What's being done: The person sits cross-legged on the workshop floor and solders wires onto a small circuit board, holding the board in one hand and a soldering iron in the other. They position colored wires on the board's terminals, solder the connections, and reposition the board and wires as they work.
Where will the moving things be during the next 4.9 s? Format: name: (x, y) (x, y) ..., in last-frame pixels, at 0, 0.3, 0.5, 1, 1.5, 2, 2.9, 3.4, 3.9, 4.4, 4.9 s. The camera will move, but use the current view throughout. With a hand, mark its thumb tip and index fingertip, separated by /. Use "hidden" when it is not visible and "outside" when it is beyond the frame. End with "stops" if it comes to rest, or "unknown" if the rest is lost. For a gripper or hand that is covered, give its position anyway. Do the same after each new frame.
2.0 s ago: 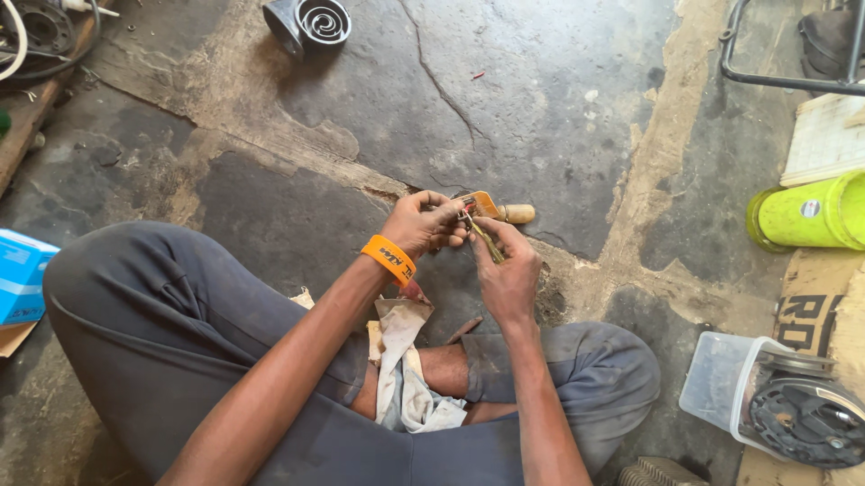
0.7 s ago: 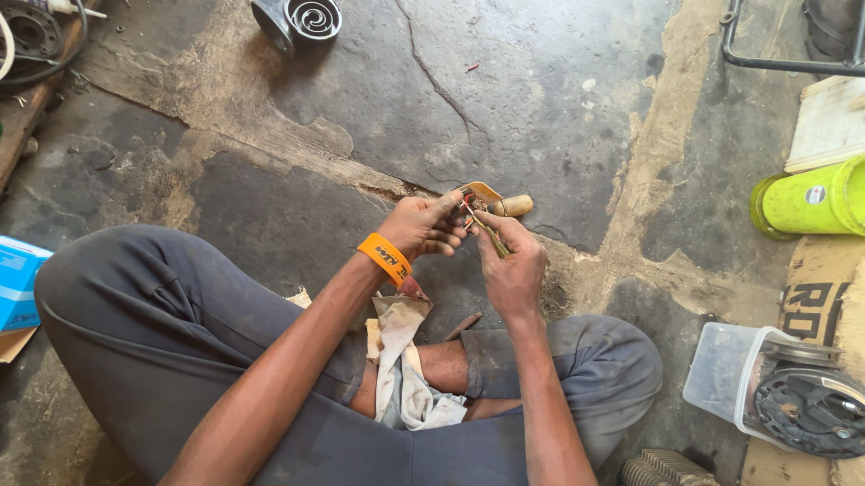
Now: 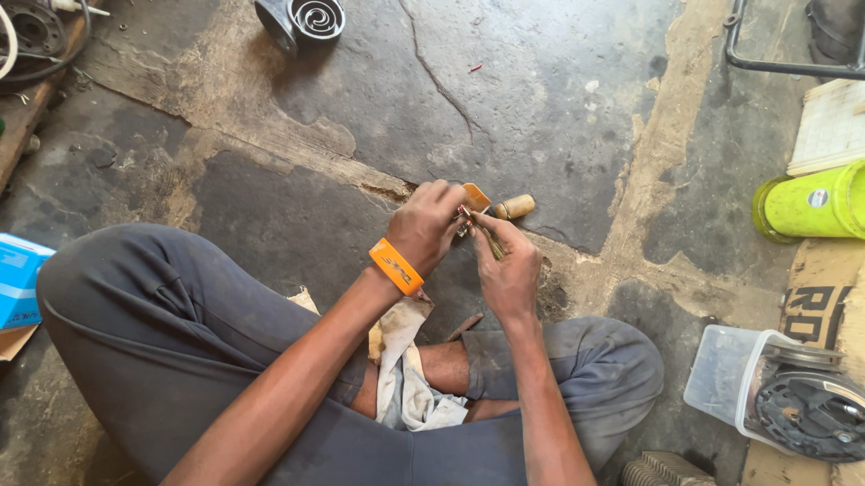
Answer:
orange circuit board with colored wires: (472, 198) (484, 191) (482, 193) (470, 193) (469, 194) (461, 202) (466, 202) (467, 208) (482, 207) (498, 203) (515, 193)
slim yellow-handled tool: (488, 238) (497, 231) (497, 231) (492, 232) (488, 231) (479, 235) (485, 235) (473, 235) (488, 229) (511, 221) (530, 225)
left hand: (464, 217)/(454, 205) (452, 183)/(458, 218) (459, 197)/(475, 222) (465, 212)/(462, 212) (459, 207)/(461, 213) (460, 215)/(455, 217) (460, 219)/(455, 208) (446, 219)/(441, 208) (460, 221)/(455, 208) (430, 203)/(438, 188) (450, 198)/(442, 188)
right hand: (475, 230)/(478, 213) (485, 225)/(493, 208) (485, 226)/(493, 208) (478, 227)/(483, 208) (478, 227)/(484, 211) (468, 229)/(475, 215) (469, 231)/(474, 215) (472, 232)/(475, 220) (485, 230)/(491, 218) (523, 216)/(514, 214) (543, 211)/(526, 207)

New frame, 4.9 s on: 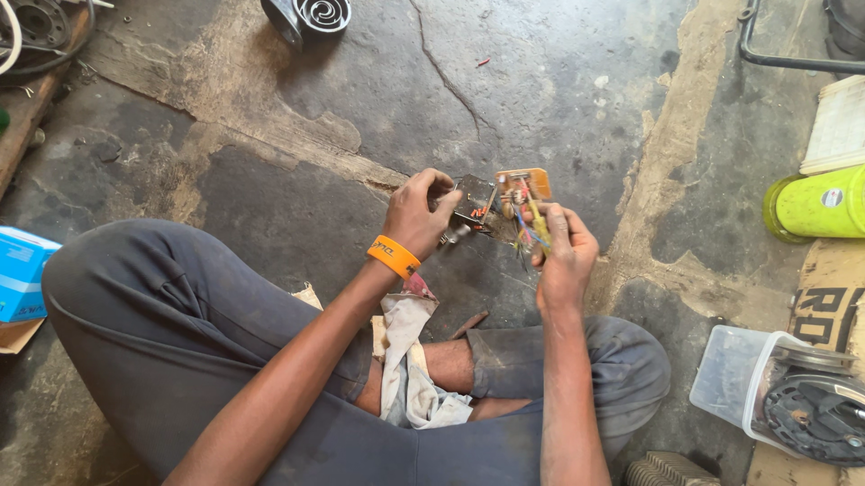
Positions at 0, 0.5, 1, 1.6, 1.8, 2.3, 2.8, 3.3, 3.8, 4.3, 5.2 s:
orange circuit board with colored wires: (523, 190) (471, 201) (466, 206) (449, 195) (462, 214) (467, 226) (472, 228) (465, 231) (474, 227) (469, 216) (474, 213)
slim yellow-handled tool: (538, 223) (490, 220) (492, 232) (503, 230) (535, 238) (505, 242) (507, 258) (508, 246) (514, 234) (522, 235) (506, 256)
small metal electrical component: (453, 235) hidden hidden hidden hidden hidden (486, 240) (480, 240) (473, 240) (466, 241) hidden
left hand: (456, 195)/(448, 185) (459, 175)/(477, 198) (455, 176)/(471, 206) (437, 171)/(447, 182) (458, 196)/(463, 191) (476, 205)/(481, 217) (477, 201)/(483, 214) (469, 202)/(479, 224) (476, 198)/(479, 214) (473, 190)/(464, 188) (484, 205)/(474, 200)
right hand: (551, 208)/(534, 205) (492, 229)/(492, 216) (483, 233)/(484, 217) (498, 234)/(486, 226) (498, 225)/(499, 217) (484, 236)/(480, 222) (496, 232)/(483, 226) (477, 252)/(475, 228) (483, 234)/(487, 220) (484, 236)/(490, 216) (495, 226)/(482, 224)

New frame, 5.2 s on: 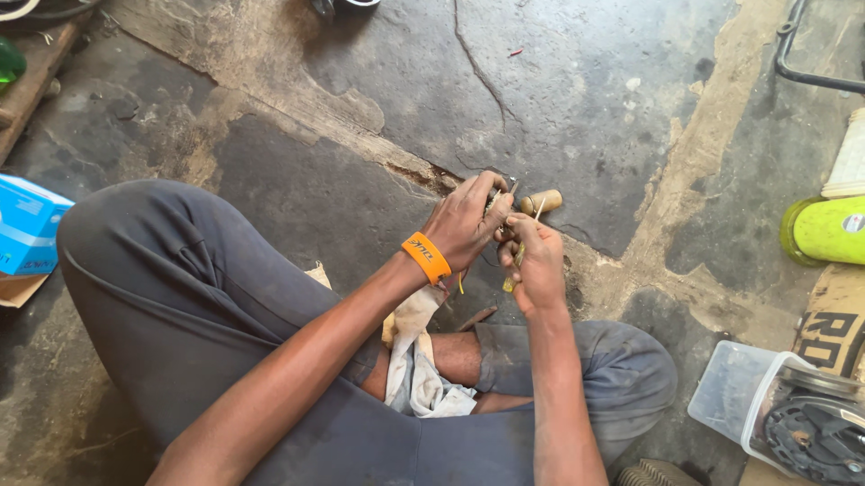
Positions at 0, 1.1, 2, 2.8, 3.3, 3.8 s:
orange circuit board with colored wires: (493, 205) (499, 223) (494, 226) (494, 227) (497, 219) (489, 207)
left hand: (506, 198)/(495, 192) (510, 198)/(497, 201) (501, 197)/(487, 205) (504, 193)/(491, 199) (490, 221)/(497, 200) (487, 170)/(479, 196)
right hand: (512, 220)/(499, 218) (519, 214)/(505, 233) (520, 219)/(500, 219) (523, 216)/(499, 232) (497, 228)/(501, 209) (489, 216)/(495, 201)

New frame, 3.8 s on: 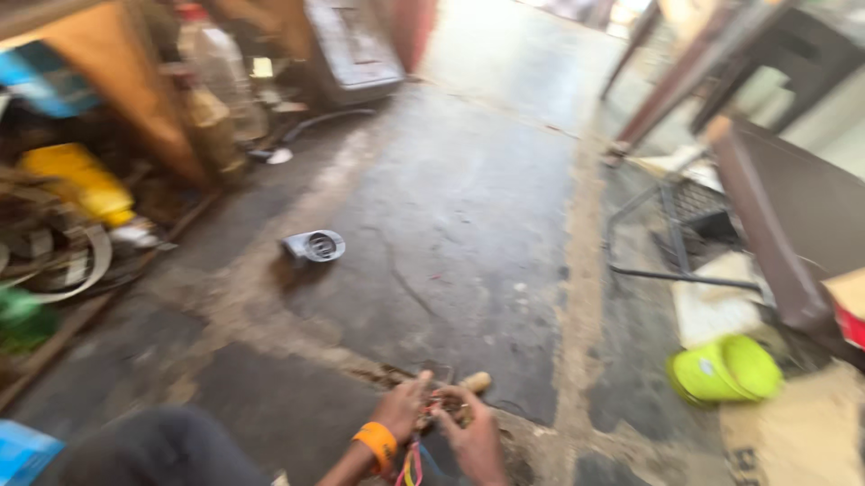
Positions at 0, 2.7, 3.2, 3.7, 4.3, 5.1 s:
orange circuit board with colored wires: (432, 404) (434, 431) (434, 431) (434, 431) (434, 431) (411, 458)
slim yellow-handled tool: hidden (458, 426) hidden hidden (502, 433) (456, 447)
small metal electrical component: hidden (405, 421) (405, 421) (405, 421) (405, 421) (423, 429)
blue printed packet: hidden (115, 367) outside hidden hidden hidden
left hand: (427, 372)/(426, 396) (176, 369)/(169, 315) (321, 397)/(323, 371) (346, 388)/(339, 377) outside (414, 423)/(424, 433)
right hand: (435, 413)/(438, 398) (431, 424)/(427, 405) outside (504, 322)/(500, 322) (475, 424)/(472, 429) (430, 453)/(425, 428)

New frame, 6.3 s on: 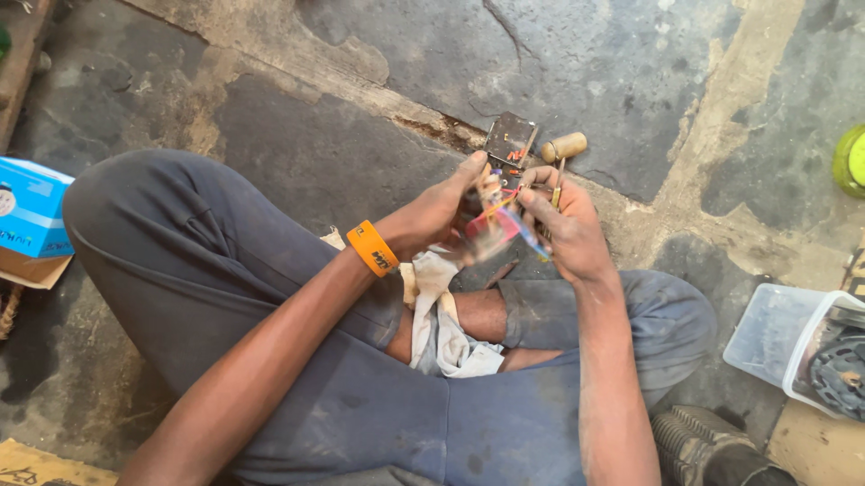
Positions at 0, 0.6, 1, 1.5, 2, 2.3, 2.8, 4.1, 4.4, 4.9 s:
orange circuit board with colored wires: (492, 192) (502, 167) (475, 173) (489, 170) (476, 175) (483, 173) (482, 178) (468, 183) (469, 187) (471, 195)
slim yellow-handled tool: (553, 203) (544, 210) (523, 190) (535, 194) (534, 183) (530, 180) (504, 241) (527, 194) (500, 201) (480, 194)
left hand: (479, 166)/(503, 208) (499, 215)/(501, 144) (461, 142)/(486, 188) (504, 203)/(495, 132) (474, 135)/(495, 185) (501, 189)/(491, 150) (490, 184)/(478, 171) (469, 176)/(470, 169) (466, 175)/(467, 167) (464, 181)/(462, 166)
right hand: (527, 192)/(520, 184) (534, 178)/(522, 188) (502, 177)/(497, 165) (517, 168)/(508, 162) (513, 171)/(508, 156) (508, 173)/(504, 161) (495, 189)/(490, 175) (522, 204)/(509, 179) (503, 206)/(497, 191) (487, 202)/(482, 191)

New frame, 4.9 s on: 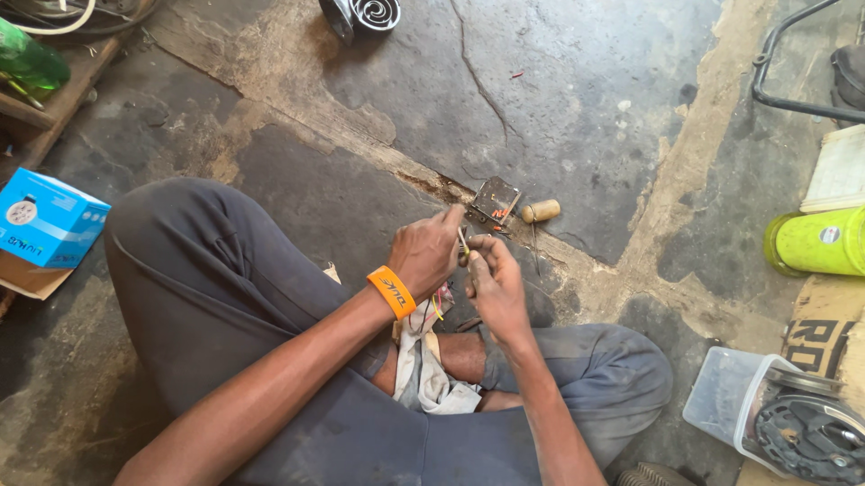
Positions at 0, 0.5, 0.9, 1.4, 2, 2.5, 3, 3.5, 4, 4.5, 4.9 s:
orange circuit board with colored wires: (457, 248) (448, 249) (449, 236) (469, 225) (459, 244) (453, 246) (449, 245) (448, 243) (445, 225) stops
slim yellow-handled tool: (465, 248) (460, 252) (462, 241) (483, 236) (482, 247) (469, 249) (467, 249) (472, 248) (457, 227) stops
left hand: (452, 235)/(451, 222) (447, 231)/(446, 217) (456, 231)/(453, 217) (470, 237)/(468, 228) (468, 242)/(464, 243) (461, 244)/(450, 242) (459, 247)/(451, 247) (457, 245)/(448, 247) (446, 224)/(444, 223) (450, 228)/(452, 221) (441, 230)/(446, 227)
right hand: (471, 255)/(467, 246) (465, 260)/(461, 249) (464, 254)/(468, 250) (480, 246)/(490, 233) (482, 253)/(480, 246) (471, 252)/(468, 246) (466, 252)/(472, 254) (470, 253)/(474, 248) (456, 236)/(450, 247) (465, 234)/(456, 242) (461, 236)/(458, 243)

